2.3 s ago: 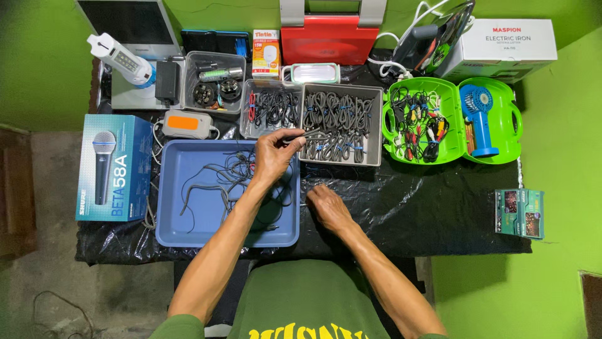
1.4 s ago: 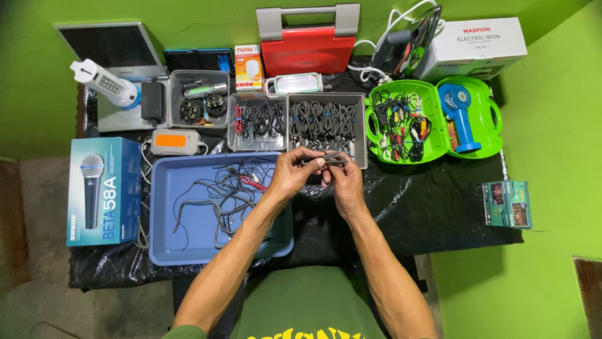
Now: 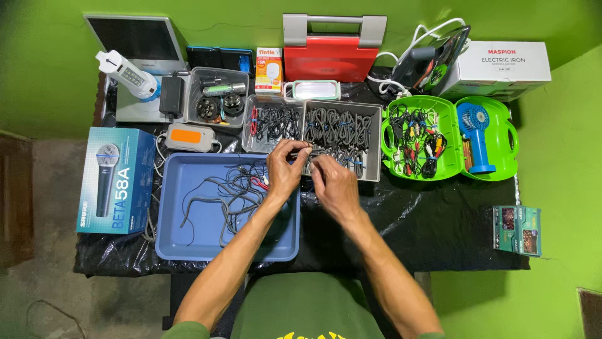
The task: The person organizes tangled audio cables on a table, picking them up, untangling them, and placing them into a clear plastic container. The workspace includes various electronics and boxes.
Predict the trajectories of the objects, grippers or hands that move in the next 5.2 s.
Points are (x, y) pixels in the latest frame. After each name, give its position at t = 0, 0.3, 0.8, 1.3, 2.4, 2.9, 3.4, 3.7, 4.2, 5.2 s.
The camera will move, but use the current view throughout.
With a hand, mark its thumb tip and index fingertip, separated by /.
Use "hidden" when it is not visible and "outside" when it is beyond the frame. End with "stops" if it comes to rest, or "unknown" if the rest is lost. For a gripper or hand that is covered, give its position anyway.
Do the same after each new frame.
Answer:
folded gray cable bundle: (309, 153) (307, 152) (302, 148) (308, 156) (300, 153) (307, 152) (298, 157) (295, 159) (303, 153) (299, 148)
left hand: (308, 148)/(306, 145) (312, 153)/(310, 154) (295, 143)/(294, 143) (311, 154)/(308, 154) (296, 156)/(298, 153) (305, 153)/(305, 150) (291, 150)/(294, 150) (295, 159)/(293, 157) (307, 154)/(301, 153) (300, 140)/(298, 138)
right hand: (314, 166)/(315, 164) (319, 142)/(321, 143) (300, 160)/(299, 164) (316, 151)/(319, 149) (312, 141)/(310, 145) (317, 144)/(321, 146) (304, 147)/(309, 145) (298, 152)/(303, 148) (310, 147)/(311, 145) (309, 143)/(305, 135)

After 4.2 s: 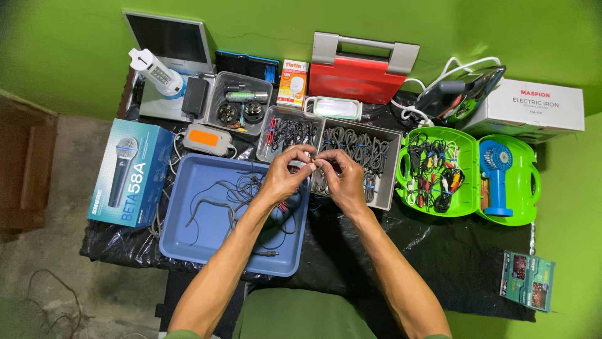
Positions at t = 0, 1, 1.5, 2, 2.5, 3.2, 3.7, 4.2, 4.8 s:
folded gray cable bundle: (311, 165) (307, 160) (309, 163) (313, 162) (307, 166) (329, 168) (310, 159) (313, 163) (328, 173)
left hand: (315, 166)/(309, 164) (310, 151)/(309, 149) (310, 159)/(310, 155) (311, 159)/(310, 153) (302, 159)/(301, 152) (329, 165)/(328, 157) (301, 154)/(301, 153) (306, 156)/(304, 155) (323, 173)/(322, 170)
right hand: (319, 160)/(320, 158) (318, 157)/(315, 149) (316, 166)/(315, 159) (319, 155)/(326, 148) (309, 159)/(308, 158) (333, 161)/(329, 167) (318, 155)/(322, 150) (324, 165)/(316, 168) (334, 165)/(331, 166)

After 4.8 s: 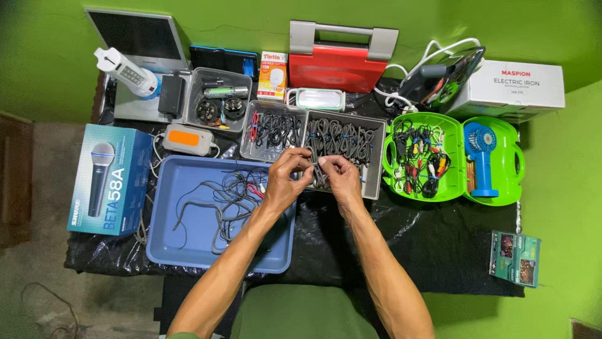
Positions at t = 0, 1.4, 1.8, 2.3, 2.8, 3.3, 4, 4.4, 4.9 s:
folded gray cable bundle: (316, 169) (362, 160) (357, 168) (353, 179) stops
long gray cable: (229, 209) (229, 209) (229, 209) (229, 209) (226, 221) (228, 215) (256, 213) (289, 198) (307, 175)
left hand: (311, 170)/(310, 166) (294, 171)/(290, 148) (265, 168)/(262, 147) (217, 172)/(214, 169) (216, 203)/(213, 205) (228, 194)/(227, 194) (268, 192)/(276, 200) (285, 191)/(294, 190) (290, 150)/(300, 152)
right hand: (322, 160)/(319, 162) (357, 151)/(362, 154) (352, 156)/(357, 157) (278, 177)/(282, 176) (260, 212)/(263, 205) (268, 194)/(267, 195) (274, 196)/(270, 200) (316, 188)/(310, 186) (330, 182)/(327, 184)

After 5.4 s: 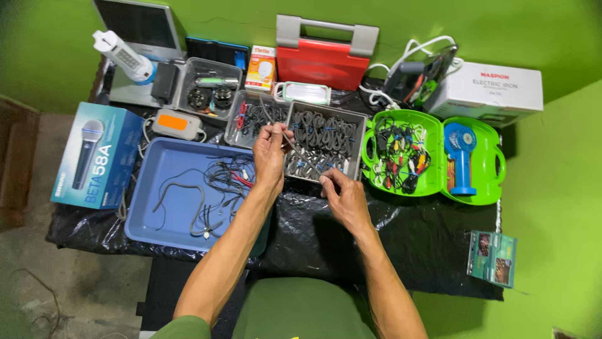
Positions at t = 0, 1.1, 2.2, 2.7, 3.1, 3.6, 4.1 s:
long gray cable: (290, 143) (222, 133) (222, 140) (238, 137) (245, 145) (225, 147) (219, 147)
left hand: (277, 126)/(284, 128) (213, 115)/(217, 110) (201, 129)/(201, 124) (204, 117)/(201, 115) (196, 116)/(191, 107) (176, 99)/(184, 99) (170, 96)/(184, 97)
right hand: (322, 178)/(323, 179) (302, 168)/(305, 170) (321, 168)/(318, 172) (330, 172)/(324, 177) (323, 180)/(318, 188) (295, 192)/(291, 203) (286, 191)/(282, 205)

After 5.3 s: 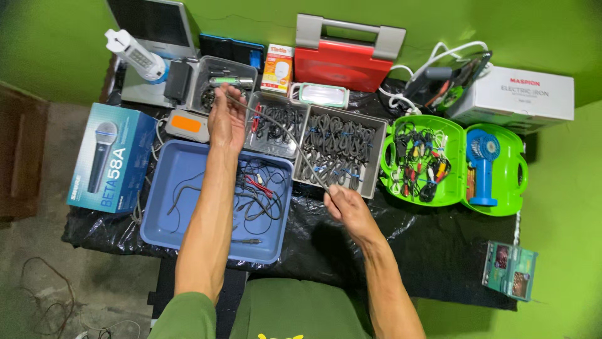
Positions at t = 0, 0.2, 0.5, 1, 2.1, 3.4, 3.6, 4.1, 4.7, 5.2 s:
long gray cable: (285, 130) (281, 118) (258, 122) (260, 125) (278, 120) (293, 125) (299, 122) (310, 152) (312, 155) (322, 160)
left hand: (217, 92)/(227, 86) (253, 107)/(259, 99) (246, 114)/(250, 117) (246, 120)/(249, 115) (286, 131)/(290, 124) (292, 116)/(291, 113) (294, 114)/(294, 110) (310, 152)/(311, 143) (315, 162)/(311, 156) (329, 169)/(325, 143)
right hand: (332, 188)/(328, 206) (329, 175)/(324, 192) (325, 167)/(327, 172) (304, 168)/(309, 170) (328, 140)/(316, 145) (319, 144)/(317, 147) (317, 146)/(319, 150) (335, 138)/(327, 141) (324, 149)/(320, 146) (333, 160)/(328, 170)

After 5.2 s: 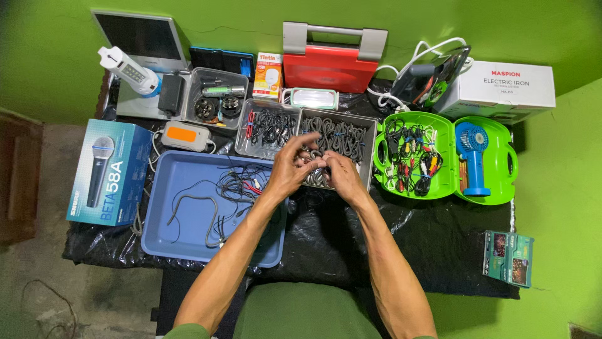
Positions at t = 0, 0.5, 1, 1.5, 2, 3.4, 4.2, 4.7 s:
long gray cable: (316, 157) (312, 160) (314, 161) (319, 157) (327, 155) (299, 158) (304, 164) (318, 174)
blue twist tie: hidden hidden hidden hidden hidden (312, 199) (314, 195) (326, 178)
left hand: (324, 165)/(318, 141) (314, 158)/(306, 157) (313, 158)/(311, 158) (314, 153)/(313, 152) (328, 159)/(324, 157) (298, 157)/(294, 157) (302, 166)/(298, 163) (309, 175)/(306, 172)
right hand: (327, 157)/(322, 168) (322, 152)/(326, 166) (322, 156)/(331, 166) (328, 162)/(331, 154) (338, 154)/(339, 157) (319, 203)/(318, 200) (322, 197)/(321, 198) (327, 176)/(326, 176)

